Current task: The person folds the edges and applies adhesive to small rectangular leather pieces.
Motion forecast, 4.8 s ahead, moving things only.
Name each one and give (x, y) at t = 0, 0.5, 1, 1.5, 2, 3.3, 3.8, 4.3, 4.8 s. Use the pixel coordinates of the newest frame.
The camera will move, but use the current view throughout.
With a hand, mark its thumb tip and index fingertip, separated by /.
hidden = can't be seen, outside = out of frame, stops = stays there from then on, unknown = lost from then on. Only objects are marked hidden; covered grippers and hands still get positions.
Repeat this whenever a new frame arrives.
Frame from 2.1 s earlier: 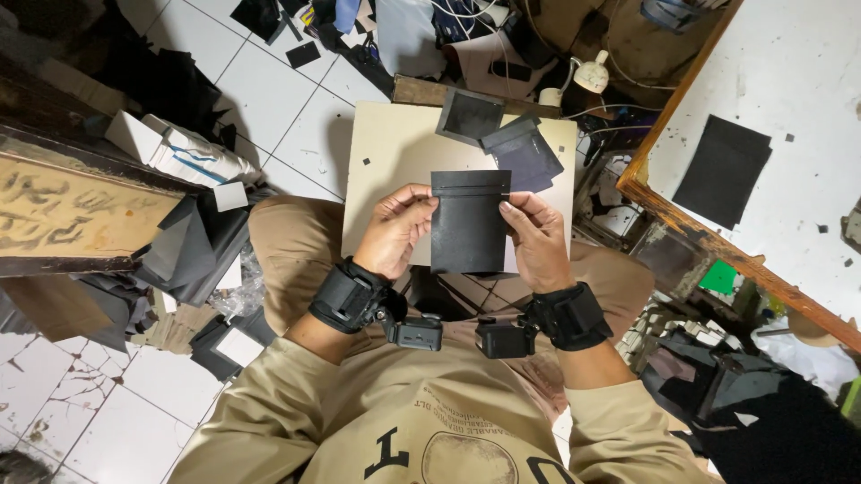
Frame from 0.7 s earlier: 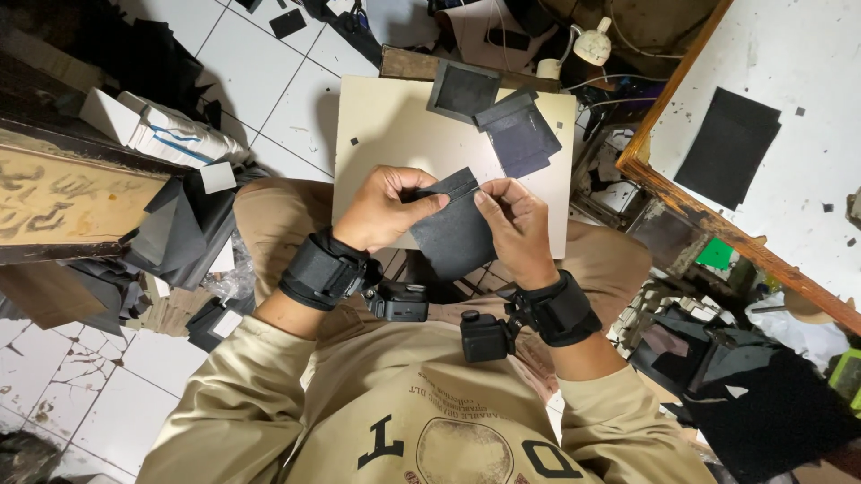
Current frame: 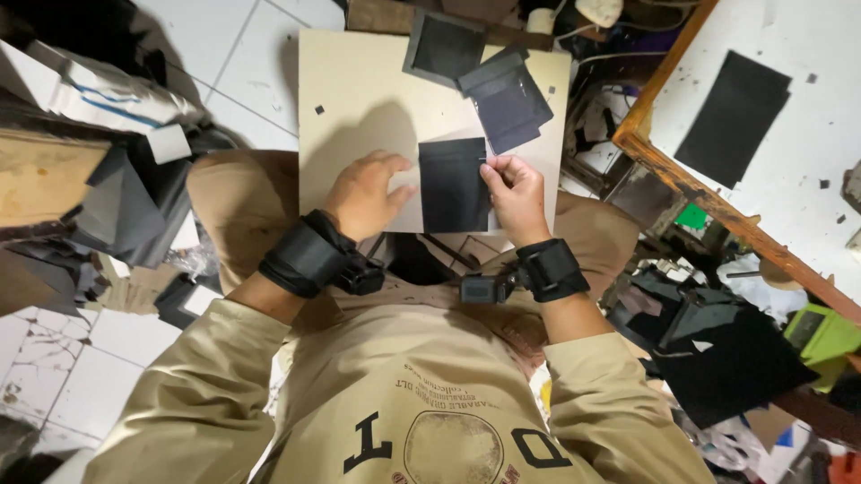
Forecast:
black leather card pocket panel: (453, 186) (445, 172) (441, 168) (445, 167) (443, 170) (438, 151) (439, 147) (427, 151) (430, 142)
left hand: (412, 188)/(406, 166) (412, 194)/(418, 156) (412, 195)/(416, 160) (408, 197)/(416, 162) (409, 193)/(418, 155) (414, 226)/(435, 191) (410, 148)/(416, 114) (414, 150)/(397, 110) (423, 131)/(418, 97)
right hand: (484, 169)/(484, 169) (473, 170)/(473, 146) (469, 166)/(461, 143) (474, 169)/(467, 144) (471, 174)/(463, 149) (470, 205)/(446, 165) (466, 182)/(458, 157) (455, 175)/(447, 158) (453, 152)/(468, 126)

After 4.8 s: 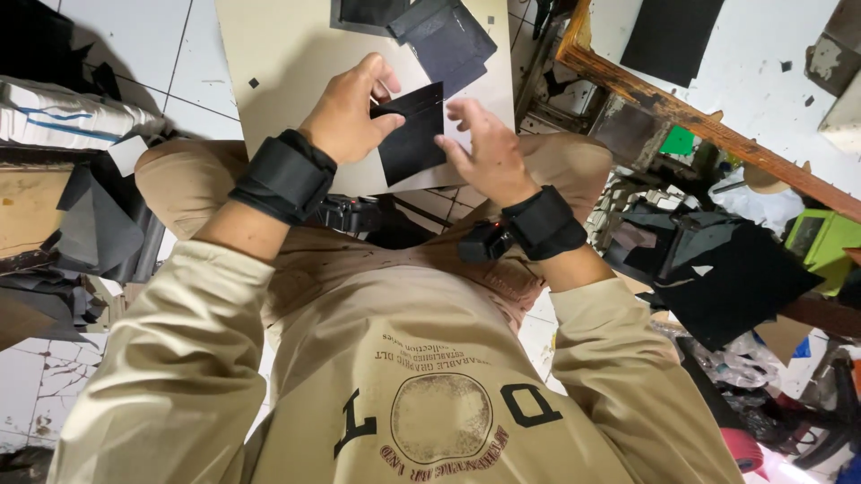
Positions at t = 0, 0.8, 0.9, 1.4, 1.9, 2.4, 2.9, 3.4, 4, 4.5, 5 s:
black leather card pocket panel: (410, 133) (435, 128) (440, 125) (457, 110) (609, 71) (701, 17) stops
square black leather piece: (367, 11) (367, 11) (367, 11) (367, 11) (367, 11) (367, 11) (367, 11) (367, 11) (374, 8) outside (425, 44)
T-shaped black leather piece: (444, 44) (444, 44) (444, 44) (444, 44) (444, 44) (444, 44) (458, 48) (451, 72) (420, 122) (405, 127) (416, 141)
left hand: (401, 123)/(389, 86) (396, 125)/(390, 83) (389, 125)/(383, 83) (391, 128)/(384, 94) (367, 115)/(361, 113) (398, 108)/(370, 124) (389, 60)/(365, 52) (366, 51)/(340, 21) (363, 49)/outside outside (406, 96)/(409, 81)
right hand: (437, 140)/(448, 110) (455, 127)/(466, 106) (459, 123)/(471, 103) (479, 113)/(498, 88) (643, 72)/(679, 59) (555, 76)/(583, 34) (450, 108)/(484, 49) (459, 111)/(479, 75) (443, 147)/(445, 126) (428, 149)/(437, 133) (468, 67)/(443, 94)

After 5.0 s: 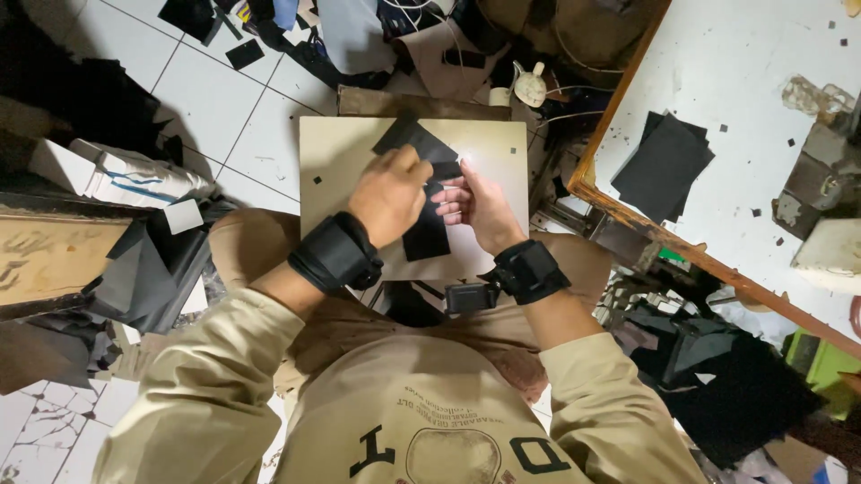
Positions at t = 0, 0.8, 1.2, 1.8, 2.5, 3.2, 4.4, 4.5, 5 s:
square black leather piece: (443, 171) (484, 191) (450, 202) (426, 224) (421, 216) stops
T-shaped black leather piece: (425, 226) (421, 225) (420, 197) stops
left hand: (419, 190)/(421, 179) (405, 220)/(403, 194) (413, 204)/(413, 211) (410, 228)/(400, 240) stops
right hand: (469, 166)/(448, 185) (512, 207)/(514, 206) (477, 222)/(480, 221) (461, 225)/(460, 217) (456, 217)/(467, 206) (456, 214)/(456, 210) stops

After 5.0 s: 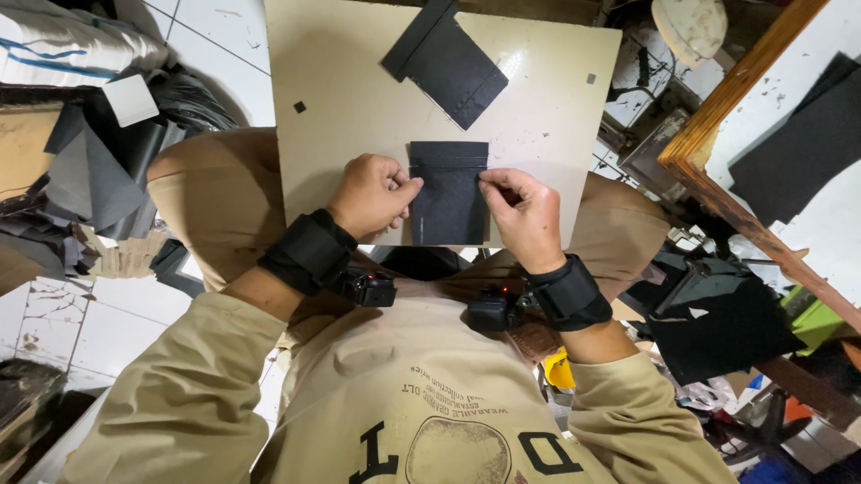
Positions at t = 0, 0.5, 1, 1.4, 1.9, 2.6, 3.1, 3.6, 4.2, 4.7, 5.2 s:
square black leather piece: (448, 207) (446, 207) (446, 206) (445, 207) (446, 206) (450, 200) (454, 202) (451, 206) (444, 206) (460, 216) (497, 230)
T-shaped black leather piece: (449, 157) (449, 157) (449, 157) (449, 157) (449, 157) (449, 153) (454, 154) (451, 159) (450, 162) (474, 180) (516, 175)
left hand: (419, 182)/(409, 197) (418, 180)/(407, 197) (419, 182)/(407, 198) (419, 181)/(407, 198) (420, 180)/(406, 196) (415, 208)/(420, 177) (414, 217)/(428, 168) (419, 198)/(425, 171) (424, 224)/(423, 156) (438, 185)/(437, 143) (460, 191)/(467, 178)
right hand: (484, 184)/(482, 175) (482, 184)/(481, 174) (481, 185)/(481, 173) (480, 189)/(479, 174) (476, 193)/(471, 181) (486, 195)/(477, 166) (489, 196)/(482, 164) (481, 193)/(476, 170) (469, 235)/(473, 175) (485, 214)/(506, 170) (537, 207)/(533, 192)

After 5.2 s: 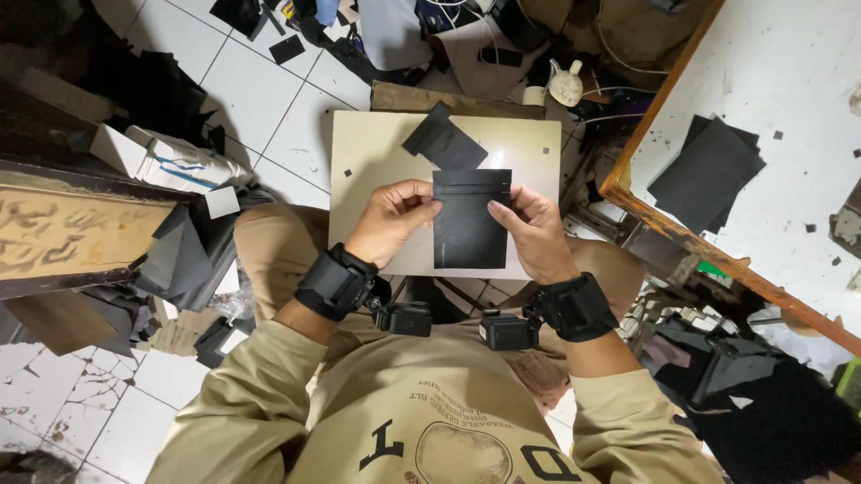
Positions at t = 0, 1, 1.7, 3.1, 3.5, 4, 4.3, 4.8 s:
square black leather piece: (470, 231) (452, 238) (457, 246) (461, 232) (456, 236) (455, 246) stops
T-shaped black leather piece: (471, 186) (444, 191) (444, 198) (454, 192) (444, 194) (442, 199) stops
left hand: (438, 208)/(442, 199) (446, 203)/(448, 195) (444, 210)/(450, 204) (415, 211)/(415, 193) (405, 236)/(410, 211) (409, 237)/(417, 205) (408, 236)/(416, 202) (403, 231)/(415, 202)
right hand: (492, 207)/(487, 197) (476, 205)/(478, 204) (473, 203)/(473, 206) (483, 209)/(482, 195) (463, 229)/(458, 210) (461, 224)/(452, 209) stops

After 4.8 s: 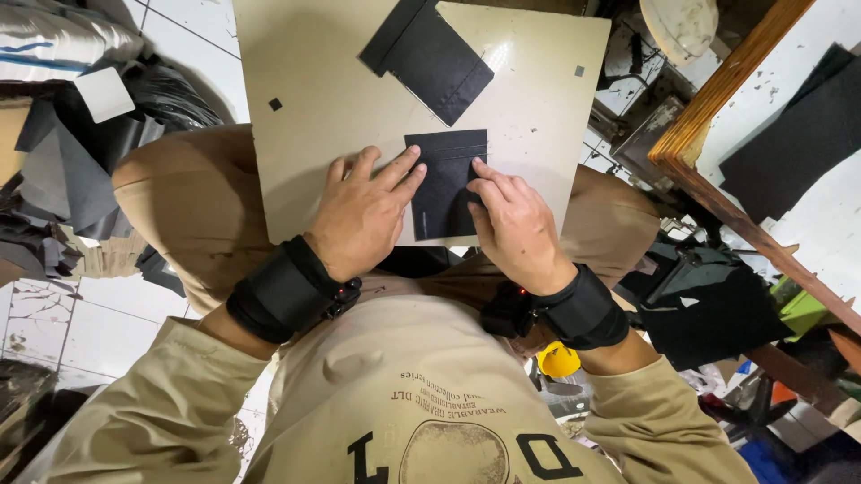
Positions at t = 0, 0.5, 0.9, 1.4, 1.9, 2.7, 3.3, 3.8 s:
square black leather piece: (448, 198) (450, 196) (448, 201) (440, 206) (442, 209) (445, 224) (860, 129) outside
T-shaped black leather piece: (447, 147) (449, 146) (447, 150) (439, 155) (442, 158) (448, 173) outside outside
left hand: (397, 210)/(418, 168) (393, 213)/(418, 165) (392, 217)/(415, 166) (426, 226)/(410, 190) (424, 233)/(409, 189) (431, 192)/(424, 148) (478, 165)/(485, 114) (345, 150)/(335, 113)
right hand: (477, 208)/(472, 190) (479, 213)/(472, 188) (482, 210)/(474, 191) (452, 225)/(456, 180) (440, 245)/(479, 159) (467, 253)/(516, 193) outside outside

